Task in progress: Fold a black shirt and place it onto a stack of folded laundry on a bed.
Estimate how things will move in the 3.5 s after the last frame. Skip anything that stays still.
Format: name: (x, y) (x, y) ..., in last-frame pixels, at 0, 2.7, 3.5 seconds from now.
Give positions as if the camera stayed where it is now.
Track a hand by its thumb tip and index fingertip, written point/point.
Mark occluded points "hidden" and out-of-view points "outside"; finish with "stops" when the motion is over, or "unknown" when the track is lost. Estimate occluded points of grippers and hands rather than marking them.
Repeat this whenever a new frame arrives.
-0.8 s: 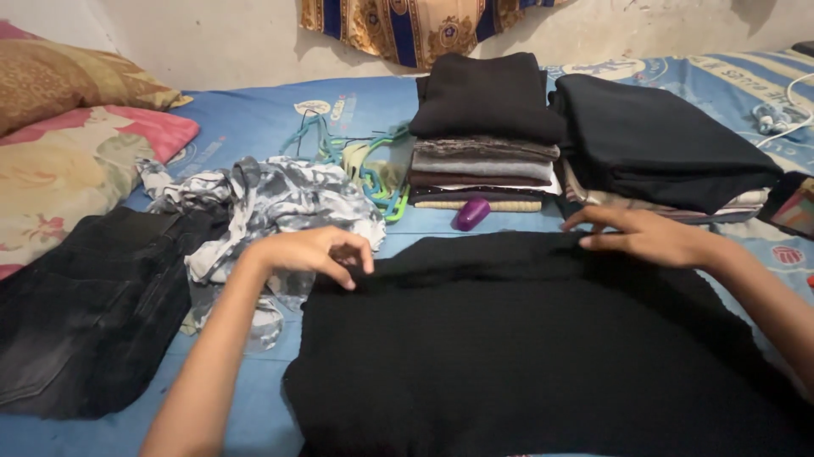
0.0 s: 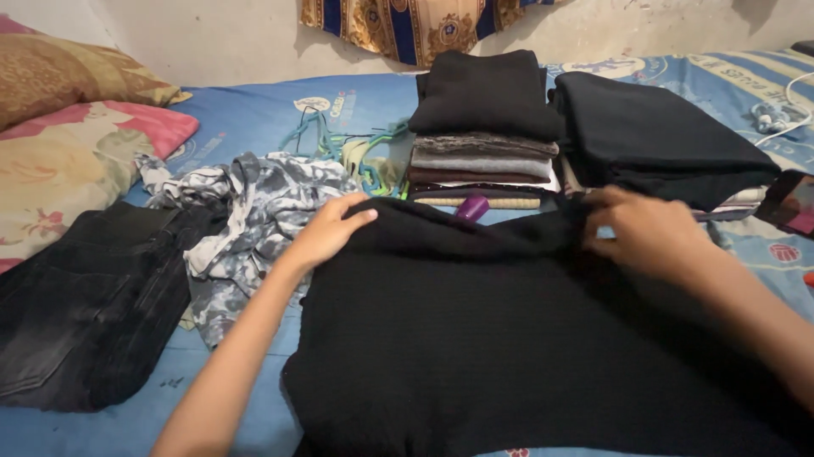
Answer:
orange spray bottle: (809, 282) (733, 249) (617, 266)
left hand: (376, 217)/(379, 207) (298, 241)/(295, 257) (298, 238)/(291, 255)
right hand: (588, 271)/(577, 252) (702, 271)/(709, 238) (589, 265)/(588, 227)

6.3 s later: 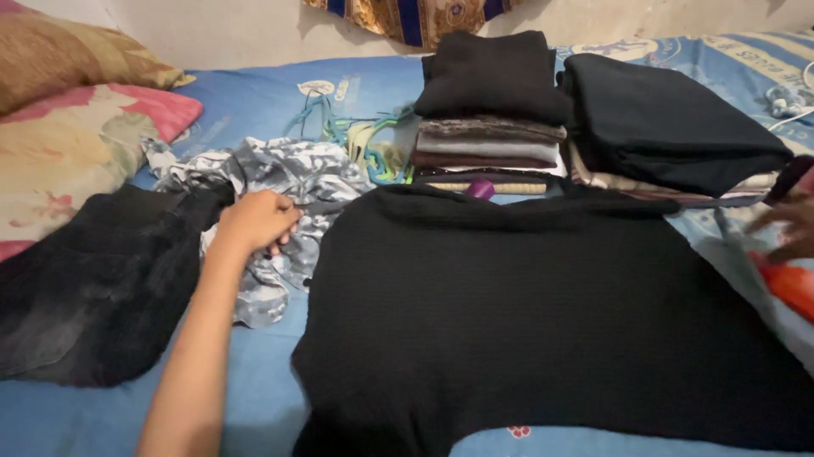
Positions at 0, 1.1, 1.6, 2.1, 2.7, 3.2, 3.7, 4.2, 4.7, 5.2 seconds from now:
left hand: (301, 212)/(293, 229) (426, 243)/(430, 202) (424, 243)/(428, 203) (423, 245)/(427, 206) (425, 245)/(429, 206) (405, 233)/(427, 201) stops

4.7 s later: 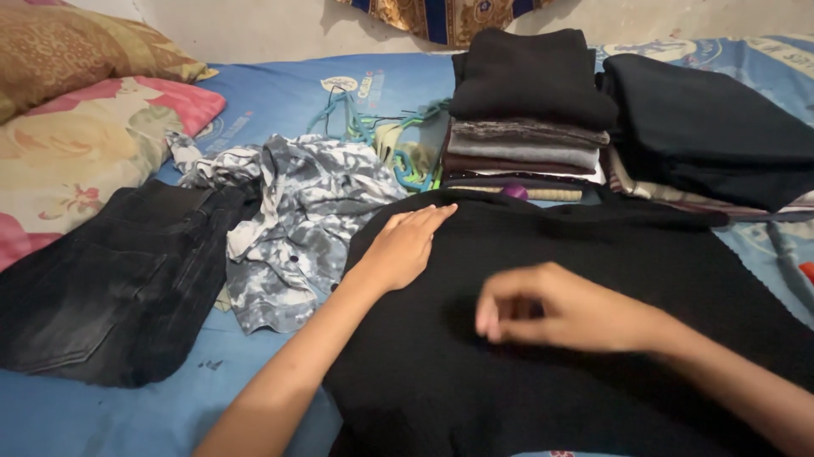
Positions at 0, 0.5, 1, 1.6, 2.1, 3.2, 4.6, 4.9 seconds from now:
black long-sleeved shirt: (560, 328) (560, 328) (560, 328) (560, 328) (560, 328) (560, 328) (556, 270) (565, 283)
left hand: (428, 237)/(452, 206) (428, 236)/(452, 206) (428, 237)/(452, 207) (429, 237)/(453, 207) (428, 238)/(453, 207) (430, 237)/(454, 207) (381, 161)/(385, 163) (377, 220)/(350, 245)
right hand: (504, 351)/(488, 344) (485, 381)/(487, 370) (460, 400)/(460, 385) (491, 419)/(487, 410) (478, 437)/(479, 419) outside (748, 310)/(721, 288) (727, 317)/(708, 286)

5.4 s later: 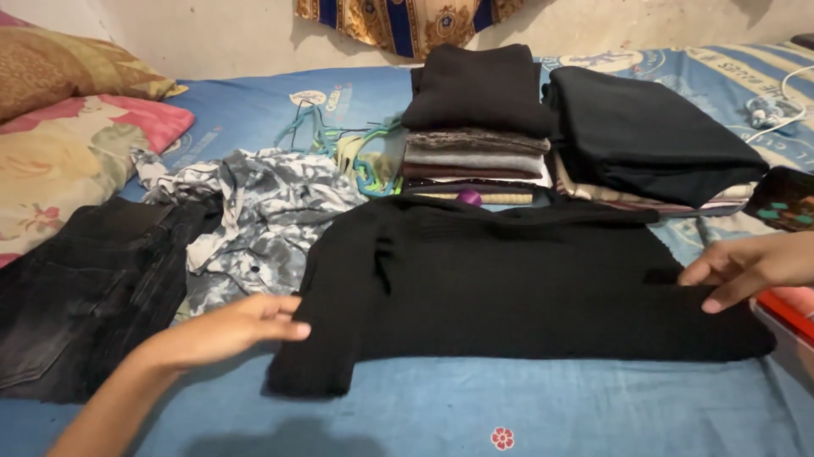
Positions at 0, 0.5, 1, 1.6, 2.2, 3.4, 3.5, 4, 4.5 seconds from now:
left hand: (303, 327)/(298, 316) (285, 384)/(255, 359) (438, 348)/(450, 248) (520, 367)/(526, 350) (559, 406)/(552, 319) (312, 274)/(348, 260) (317, 281)/(350, 260) (357, 225)/(371, 229) (390, 293)/(394, 281)
right hand: (704, 313)/(689, 311) (708, 338)/(721, 328) (696, 322)/(687, 313) (647, 389)/(621, 336) (588, 394)/(571, 317) (389, 439)/(333, 442) (367, 429)/(330, 406) (585, 89)/(560, 89) (634, 105)/(626, 92)

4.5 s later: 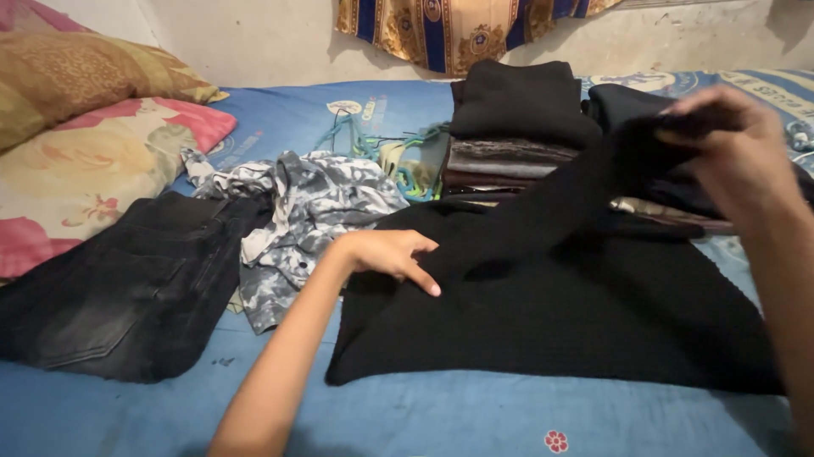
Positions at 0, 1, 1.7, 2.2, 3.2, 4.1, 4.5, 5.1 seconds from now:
left hand: (434, 294)/(436, 284) (498, 287)/(478, 275) (519, 289)/(523, 259) (532, 332)/(528, 264) (475, 237)/(459, 220) (401, 203)/(393, 201) (390, 217)/(392, 205) (387, 268)/(389, 269)
right hand: (684, 126)/(677, 113) (672, 322)/(676, 316) (677, 289)/(658, 255) (571, 331)/(564, 270) (598, 271)/(587, 256) (621, 252)/(619, 219) (669, 251)/(657, 234) (684, 267)/(662, 255)

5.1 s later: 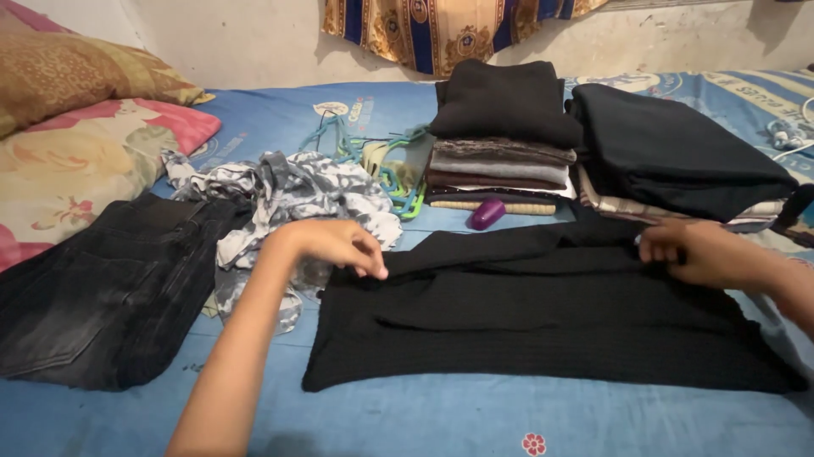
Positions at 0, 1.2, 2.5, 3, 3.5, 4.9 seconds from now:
black long-sleeved shirt: (534, 305) (535, 307) (536, 313) (539, 315) (537, 316) (542, 321)
left hand: (376, 275)/(379, 275) (391, 258)/(401, 254) (430, 293)/(446, 254) (426, 272)/(437, 262) (466, 330)/(488, 282) (472, 290)/(499, 270)
right hand: (673, 268)/(651, 256) (685, 213)/(682, 187) (722, 286)/(689, 267) (770, 210)/(744, 185) unknown

